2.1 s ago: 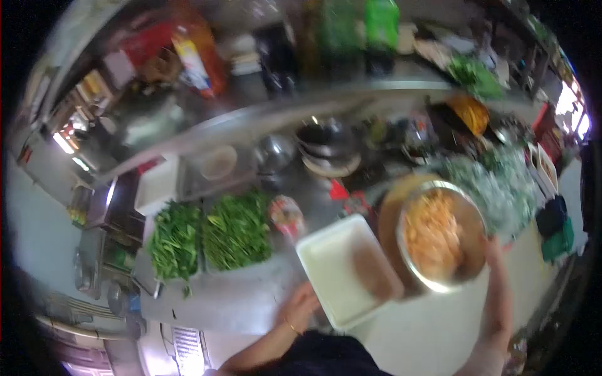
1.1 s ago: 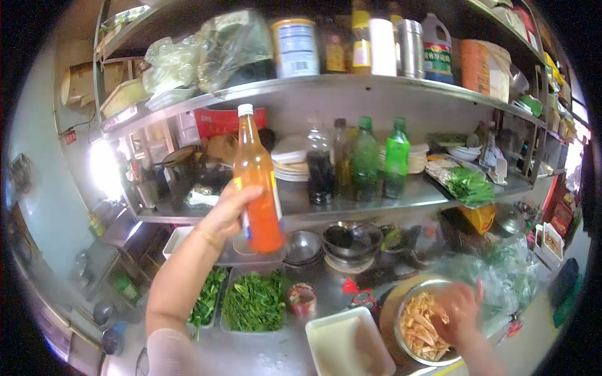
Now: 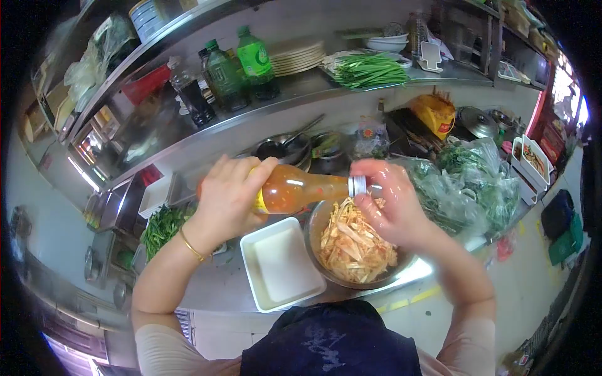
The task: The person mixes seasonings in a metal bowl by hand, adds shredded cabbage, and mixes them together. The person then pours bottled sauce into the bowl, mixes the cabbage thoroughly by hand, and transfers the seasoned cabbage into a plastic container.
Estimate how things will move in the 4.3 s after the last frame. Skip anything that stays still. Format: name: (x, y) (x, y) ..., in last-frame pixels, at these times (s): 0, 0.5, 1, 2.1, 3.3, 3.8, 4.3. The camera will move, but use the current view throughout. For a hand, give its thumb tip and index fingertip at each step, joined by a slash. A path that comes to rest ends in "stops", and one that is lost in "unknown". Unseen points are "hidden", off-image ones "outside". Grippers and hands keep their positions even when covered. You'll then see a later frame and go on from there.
orange sauce bottle: (276, 189) (308, 203) (336, 169) (319, 179) (317, 193) (315, 196) (323, 202)
white bottle cap: (358, 186) (405, 227) (453, 239) (456, 225) (454, 238) (450, 237) (456, 242)
left hand: (262, 209)/(273, 161) (286, 219)/(322, 175) (340, 169)/(359, 169) (316, 190)/(345, 183) (307, 200)/(338, 188) (312, 200)/(336, 190) (315, 205)/(341, 197)
right hand: (357, 200)/(358, 173) (389, 234)/(390, 243) (436, 236)/(441, 235) (438, 234)/(449, 224) (433, 246)/(443, 234) (430, 247)/(440, 235) (426, 251)/(437, 238)

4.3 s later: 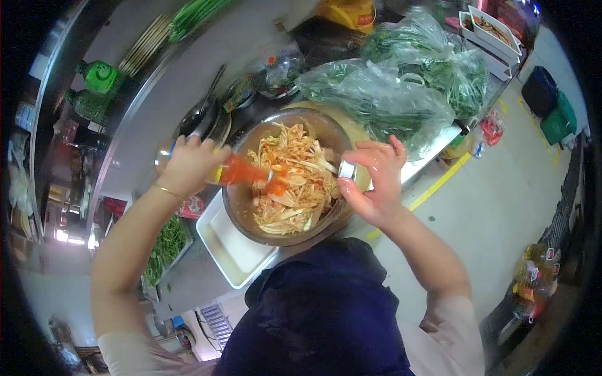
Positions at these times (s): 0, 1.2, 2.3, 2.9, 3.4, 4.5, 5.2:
orange sauce bottle: (213, 166) (205, 181) (219, 198) (199, 216) (80, 210) hidden hidden
white bottle cap: (347, 170) (300, 165) (269, 163) (235, 178) (48, 183) hidden hidden
seasoned shredded cabbage: (292, 180) (292, 180) (292, 180) (292, 180) (281, 175) (313, 188) (320, 188)
left hand: (202, 175)/(224, 152) (198, 195)/(212, 163) (223, 221)/(212, 177) (204, 240)/(188, 197) (77, 214)/(81, 199) (148, 207)/(148, 198) (239, 205)/(239, 202)
right hand: (342, 181)/(347, 159) (308, 172)/(296, 156) (267, 175)/(269, 146) (238, 191)/(230, 169) (230, 184)/(228, 170) (282, 182)/(270, 160) (288, 173)/(299, 145)

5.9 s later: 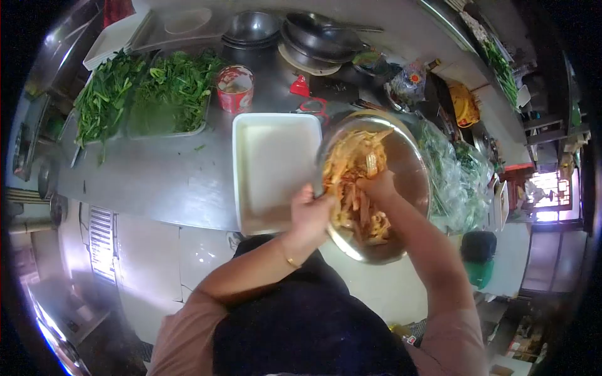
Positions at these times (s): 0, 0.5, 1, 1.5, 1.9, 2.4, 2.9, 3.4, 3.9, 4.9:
large metal mixing bowl: (373, 188) (232, 183) (203, 191) (163, 216) (168, 214) (169, 213) (169, 210) (170, 209) (164, 212) (168, 214)
seasoned shredded cabbage: (356, 186) (251, 167) (222, 176) (173, 214) (176, 221) (174, 219) (175, 215) (176, 208) (176, 213) (188, 221)
left hand: (334, 199)/(332, 186) (180, 223)/(173, 207) (157, 232)/(148, 215) (130, 261)/(124, 247) (134, 263)/(128, 251) (135, 262)/(129, 251) (131, 254)/(125, 239) (128, 251)/(125, 237) (127, 247)/(124, 235) (127, 244)/(124, 230)
right hand: (358, 180)/(368, 160) (253, 173)/(253, 136) (218, 155)/(218, 116) (279, 118)/(276, 79) (284, 157)/(272, 130) (295, 171)/(268, 133) (286, 160)/(269, 144) (274, 170)/(269, 163) (160, 204)/(138, 210) (195, 191)/(180, 144)

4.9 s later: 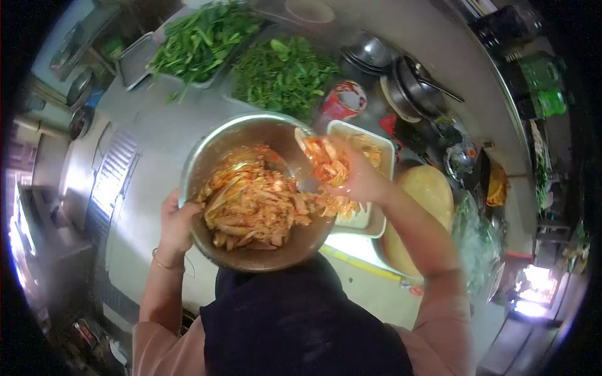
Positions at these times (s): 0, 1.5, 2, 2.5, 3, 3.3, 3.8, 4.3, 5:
large metal mixing bowl: (260, 192) (265, 194) (258, 194) (249, 197) (262, 188) (267, 188) (265, 191) (265, 192) (260, 196)
seasoned shredded cabbage: (256, 202) (266, 204) (246, 205) (247, 195) (274, 187) (275, 188) (275, 188) (277, 193) (272, 194)
left hand: (199, 205)/(201, 189) (200, 206)/(200, 185) (198, 206)/(201, 199) (199, 200)/(201, 200) (197, 184)/(202, 180) (195, 185)/(199, 178) (195, 186)/(196, 174) (194, 192)/(195, 180) (194, 195)/(193, 185)
right hand: (320, 188)/(320, 138) (359, 181)/(361, 166) (263, 229)/(239, 195) (234, 184)/(244, 146) (328, 178)/(343, 140) (366, 171)/(378, 133) (348, 177)/(363, 144) (362, 164)/(382, 151) (340, 181)/(337, 170)

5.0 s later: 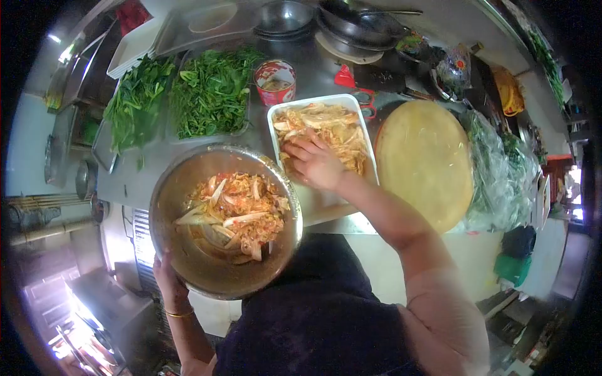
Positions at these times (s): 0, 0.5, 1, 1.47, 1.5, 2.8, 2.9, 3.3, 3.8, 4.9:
large metal mixing bowl: (226, 222) (216, 224) (206, 229) (207, 227) (207, 227) (222, 209) (221, 209) (210, 220) (222, 177) (261, 132)
seasoned shredded cabbage: (237, 214) (218, 231) (215, 242) (232, 241) (231, 242) (238, 217) (238, 217) (219, 234) (265, 183) (283, 154)
left hand: (166, 249)/(167, 239) (169, 249)/(167, 241) (167, 245)/(168, 239) (168, 244)/(169, 239) (168, 245)/(168, 239) (162, 236)/(161, 226) (162, 238)/(161, 228) (166, 255)/(161, 245) (159, 198)/(156, 190) (200, 140)/(200, 136)
right hand: (298, 172)/(290, 161) (205, 215)/(190, 210) (202, 224)/(194, 209) (243, 267)/(239, 247) (242, 270)/(236, 252) (314, 172)/(309, 135) (314, 172)/(310, 135) (272, 184)/(262, 149) (247, 210)/(239, 204) (305, 165)/(284, 143)

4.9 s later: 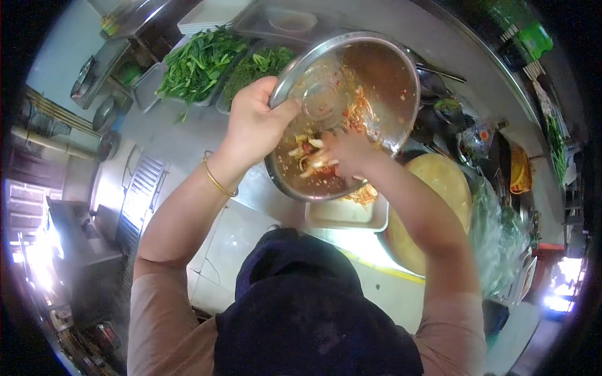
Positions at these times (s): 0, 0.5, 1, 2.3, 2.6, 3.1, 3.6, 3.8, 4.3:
large metal mixing bowl: (342, 117) (373, 96) (383, 87) (410, 105) (411, 106) (407, 86) (414, 89) (399, 83) (439, 77)
seasoned shredded cabbage: (327, 152) (342, 163) (349, 174) (353, 180) stops
left hand: (295, 102)/(296, 99) (317, 88)/(317, 86) (327, 67)/(331, 58) (337, 103)/(322, 112) (339, 112)/(324, 117) (335, 85)/(338, 79) (332, 87)/(339, 73) (320, 81)/(320, 80) (357, 93)/(341, 98)
right hand: (340, 170)/(329, 145) (356, 165)/(349, 143) (336, 200)/(349, 165) (347, 115)/(351, 104) (349, 143)/(352, 134) (359, 108)/(371, 93) (331, 105)/(339, 66) (358, 118)/(355, 85) (392, 95)/(388, 96)

